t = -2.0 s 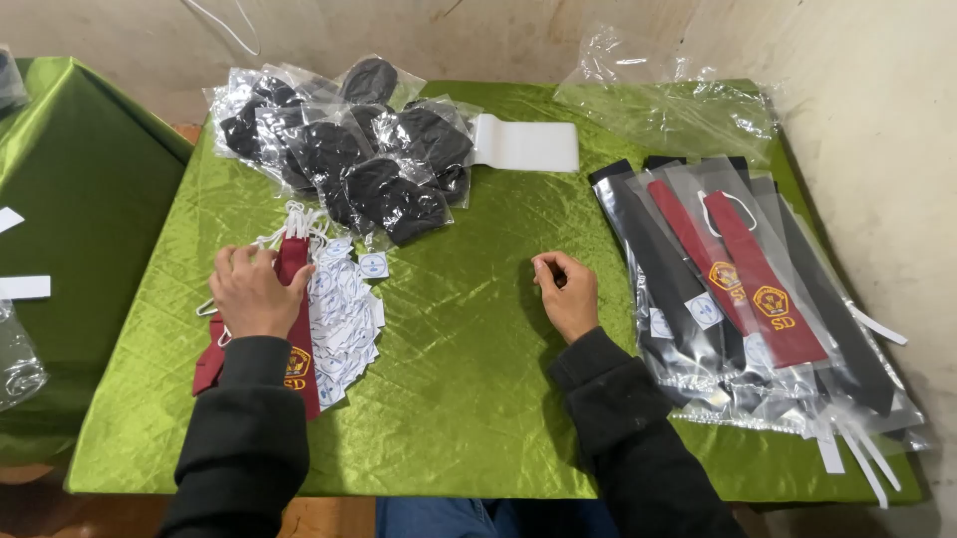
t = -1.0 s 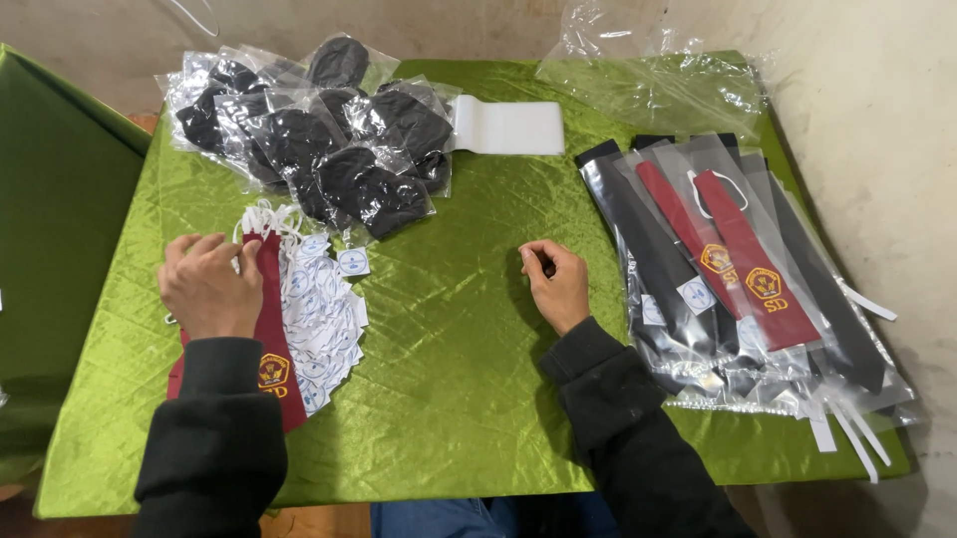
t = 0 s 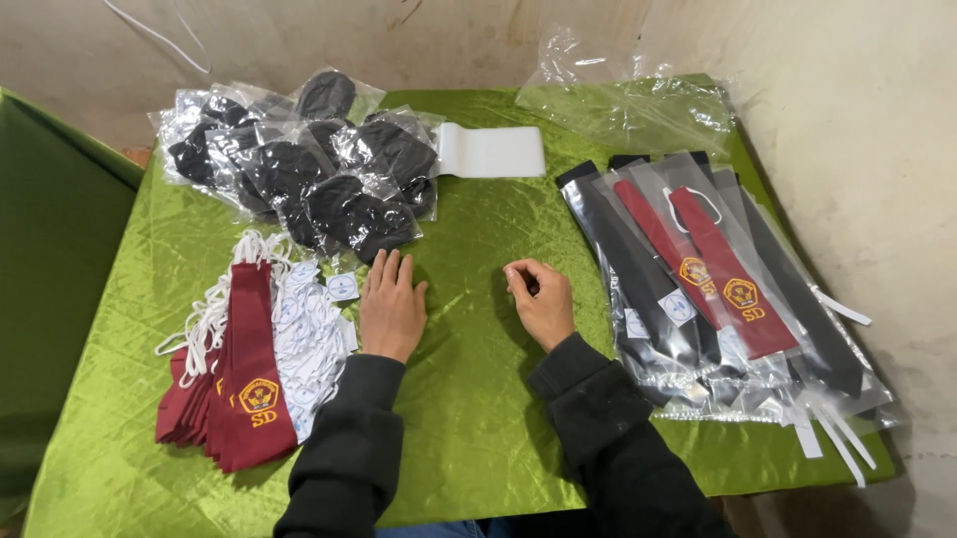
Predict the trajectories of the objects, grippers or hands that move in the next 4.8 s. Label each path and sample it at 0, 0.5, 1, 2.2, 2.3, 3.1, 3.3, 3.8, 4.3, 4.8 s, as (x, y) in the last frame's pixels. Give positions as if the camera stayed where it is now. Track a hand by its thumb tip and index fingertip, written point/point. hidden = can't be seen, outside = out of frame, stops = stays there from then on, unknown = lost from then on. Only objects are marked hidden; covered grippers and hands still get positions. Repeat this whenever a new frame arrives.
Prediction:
maroon school tie with yellow SD emblem: (253, 359) (253, 359) (253, 359) (247, 350) (238, 348) (500, 318) (506, 319) (486, 310) (500, 306) (499, 312)
clear plastic sleeve: hidden hidden hidden hidden hidden hidden hidden hidden (491, 153) (486, 178)
left hand: (422, 285)/(408, 260) (246, 289)/(213, 271) (236, 275)/(226, 278) (207, 257)/(192, 279) (190, 252)/(180, 277) (477, 274)/(463, 241) (490, 280)/(465, 246) (464, 270)/(449, 226) (475, 272)/(461, 226) (479, 275)/(461, 224)
right hand: (509, 274)/(505, 275) (507, 272)/(502, 273) (511, 268)/(505, 276) (510, 269)/(506, 277) (511, 270)/(506, 277) (534, 254)/(503, 256) (515, 259)/(500, 257) (524, 214)/(525, 208) (510, 197)/(502, 174) (509, 214)/(511, 198)

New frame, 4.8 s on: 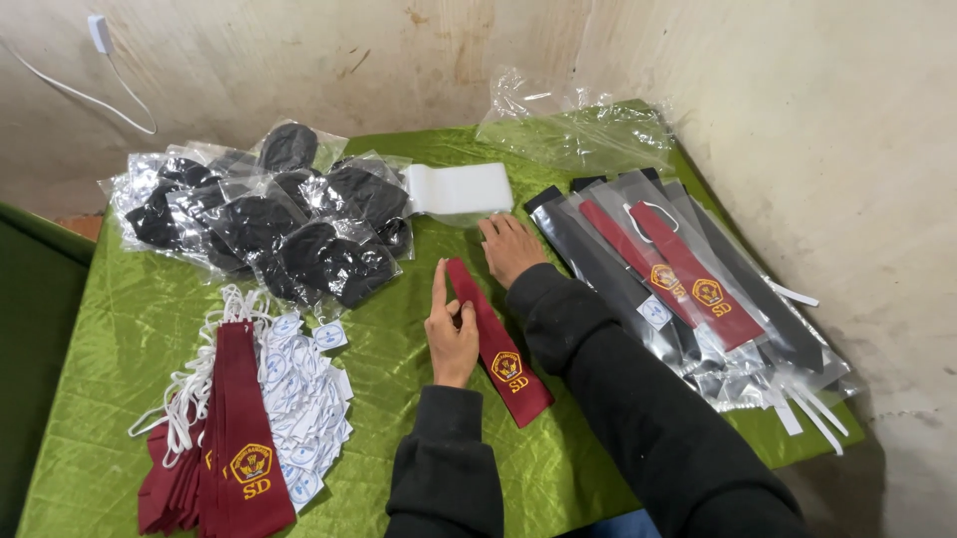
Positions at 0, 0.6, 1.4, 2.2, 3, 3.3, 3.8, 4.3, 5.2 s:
maroon school tie with yellow SD emblem: (492, 338) (487, 329) (492, 349) (500, 353) (507, 355) (510, 353) (506, 354) (513, 377) (514, 377)
clear plastic sleeve: (458, 212) (471, 250) (467, 264) (466, 262) (466, 262) (466, 262) (461, 262) (436, 262) (462, 260)
left hand: (467, 305)/(445, 258) (471, 310)/(418, 266) (488, 326)/(473, 292) (505, 321)/(495, 297) (486, 312)/(490, 299) (484, 310)/(490, 297) (483, 314)/(473, 286) (432, 300)/(412, 277) (484, 307)/(463, 271)
right hand: (484, 243)/(484, 228) (489, 294)/(496, 286) (502, 310)/(529, 283) (508, 313)/(517, 262) (507, 312)/(503, 297) (505, 312)/(503, 295) (512, 291)/(503, 292) (498, 324)/(493, 291) (507, 299)/(503, 303)

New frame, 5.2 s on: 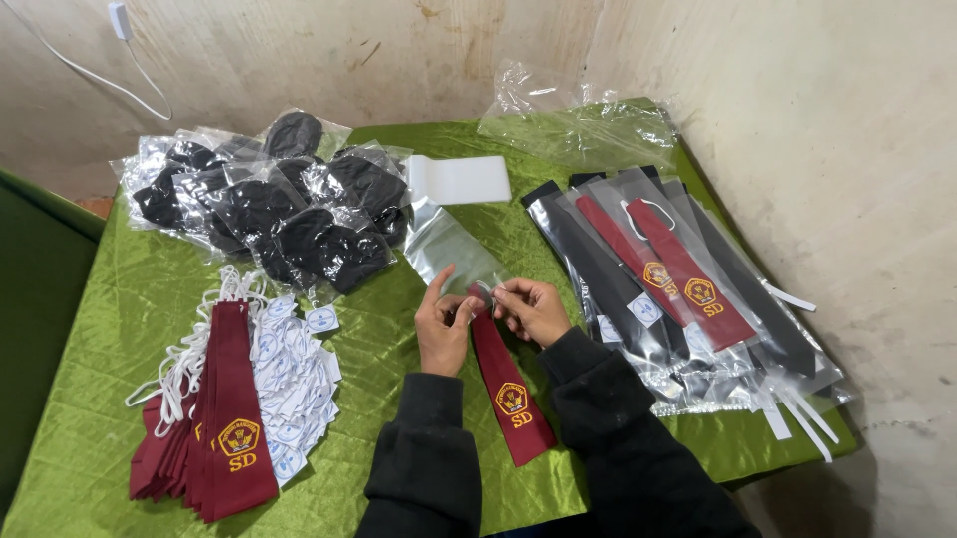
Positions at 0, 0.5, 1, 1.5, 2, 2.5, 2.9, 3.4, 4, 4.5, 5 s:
left hand: (473, 299)/(453, 263) (477, 296)/(472, 280) (466, 294)/(443, 283) (483, 302)/(479, 301) (486, 302)/(478, 304) (478, 300)/(478, 308) (474, 299)/(472, 299) (446, 295)/(450, 288) (447, 293)/(450, 289) (446, 289)/(446, 288) (454, 293)/(457, 289)
right hand: (497, 292)/(493, 297) (496, 291)/(498, 306) (493, 294)/(497, 302) (490, 293)/(488, 302) (490, 300)/(486, 303) (487, 298)/(486, 305) (490, 302)/(490, 307) (484, 302)/(493, 284) (471, 313)/(488, 305) (477, 308)/(481, 318) (484, 312)/(489, 326)

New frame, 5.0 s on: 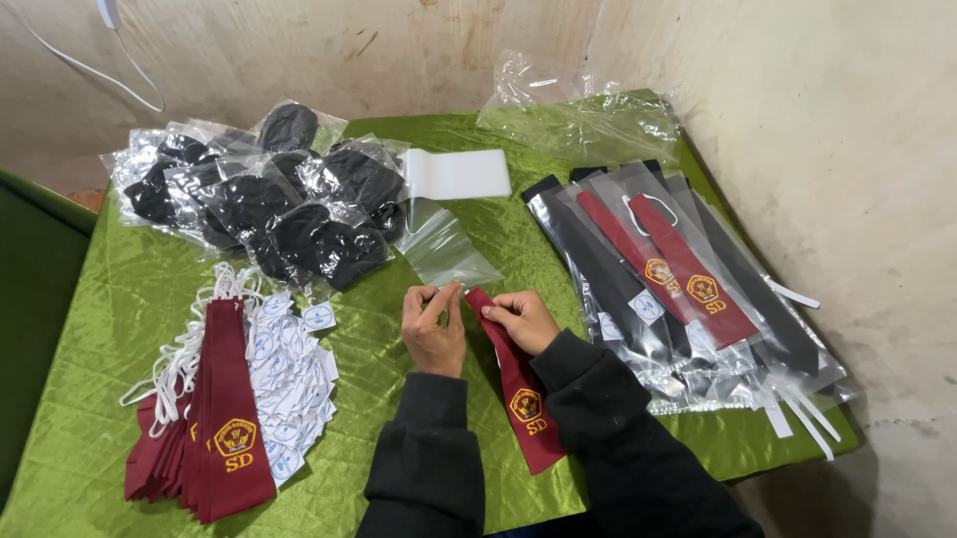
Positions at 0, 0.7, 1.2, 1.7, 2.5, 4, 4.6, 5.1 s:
maroon school tie with yellow SD emblem: (516, 378) (512, 371) (515, 371) (518, 376) (519, 378) (491, 363) (494, 360) (495, 354)
left hand: (453, 290)/(456, 286) (464, 304)/(464, 300) (471, 309)/(469, 303) (467, 308)/(466, 301) (435, 298)/(376, 295) (467, 294)/(445, 267) (466, 293)/(443, 265) (472, 304)/(446, 274)
right hand: (484, 308)/(489, 323) (483, 300)/(489, 311) (486, 304)/(502, 305) (483, 312)/(505, 265) (485, 304)/(492, 306) (469, 352)/(479, 348) (468, 351)/(488, 357) (478, 368)/(503, 375)

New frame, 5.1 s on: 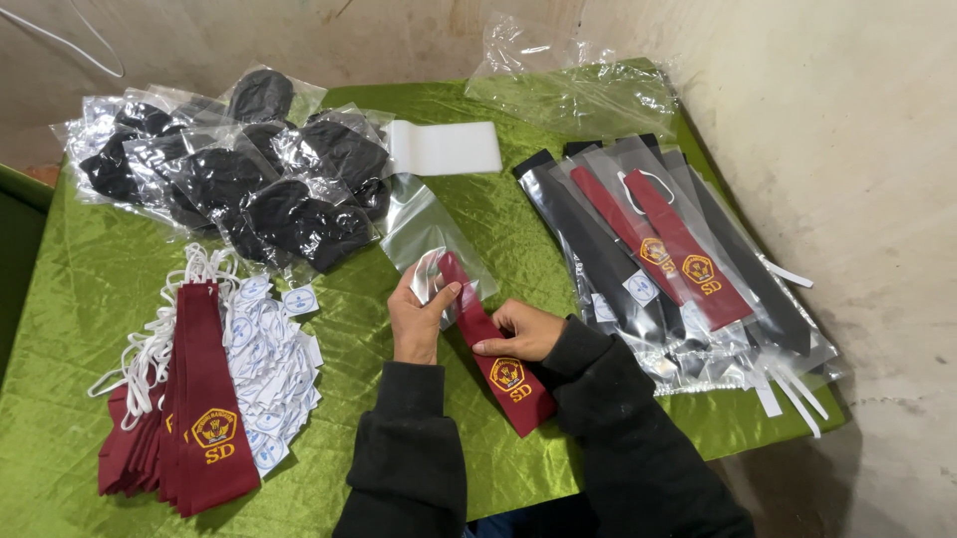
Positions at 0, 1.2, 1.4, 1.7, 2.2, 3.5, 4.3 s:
maroon school tie with yellow SD emblem: (486, 338) (464, 307) (470, 318) (484, 337) (479, 344) (465, 328) (462, 324)
clear plastic sleeve: (435, 247) (440, 261) (440, 261) (449, 273) (452, 292) stops
left hand: (462, 286)/(434, 255) (477, 305)/(452, 274) (474, 307)/(448, 278) (494, 334)/(457, 299) (489, 357)/(442, 322) (485, 363)/(435, 326) (484, 371)/(443, 332)
right hand: (469, 352)/(495, 358) (479, 333)/(493, 349) (492, 374)/(506, 380) (507, 376)/(517, 406) (518, 391)/(519, 419) (514, 399)/(524, 399) (507, 406)/(508, 394)

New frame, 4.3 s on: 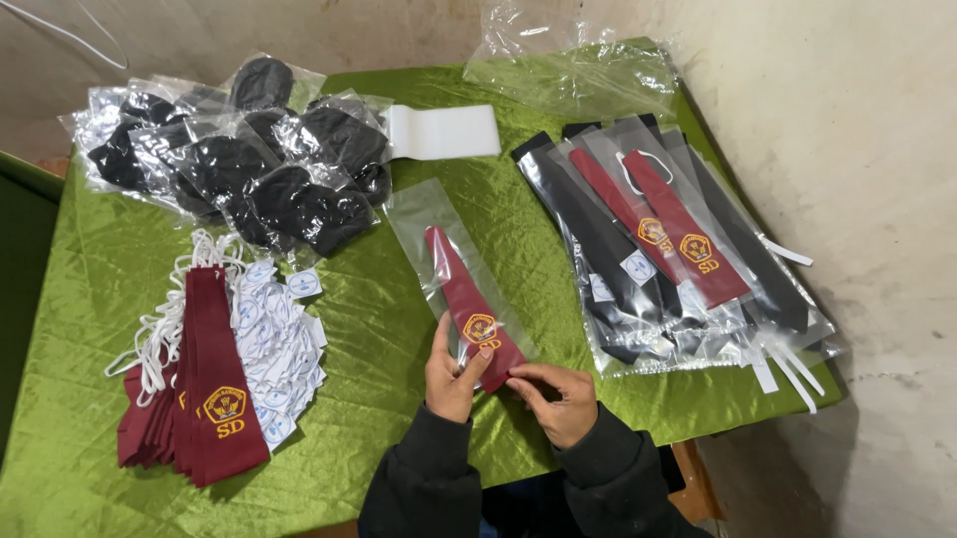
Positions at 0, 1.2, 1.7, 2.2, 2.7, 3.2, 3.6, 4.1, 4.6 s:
maroon school tie with yellow SD emblem: (465, 303) (466, 303) (461, 283) (462, 299) (451, 294) (451, 294) (466, 296) (474, 324) (473, 336)
clear plastic sleeve: (456, 276) (456, 275) (459, 280) (460, 298) (450, 297) (450, 297) (463, 301) (471, 318) (473, 341)
left hand: (487, 350)/(447, 313) (473, 337)/(441, 307) (486, 347)/(449, 309) (495, 379)/(457, 341) (483, 304)/(462, 269) (440, 293)/(386, 271) (457, 314)/(405, 280) (444, 326)/(494, 324) (451, 330)/(480, 317)
right hand: (509, 382)/(510, 371) (508, 385)/(502, 366) (490, 389)/(496, 344) (512, 393)/(508, 369) (488, 410)/(489, 386) (488, 407)/(492, 386) (476, 437)/(489, 382) (512, 414)/(508, 394) (501, 446)/(503, 439)

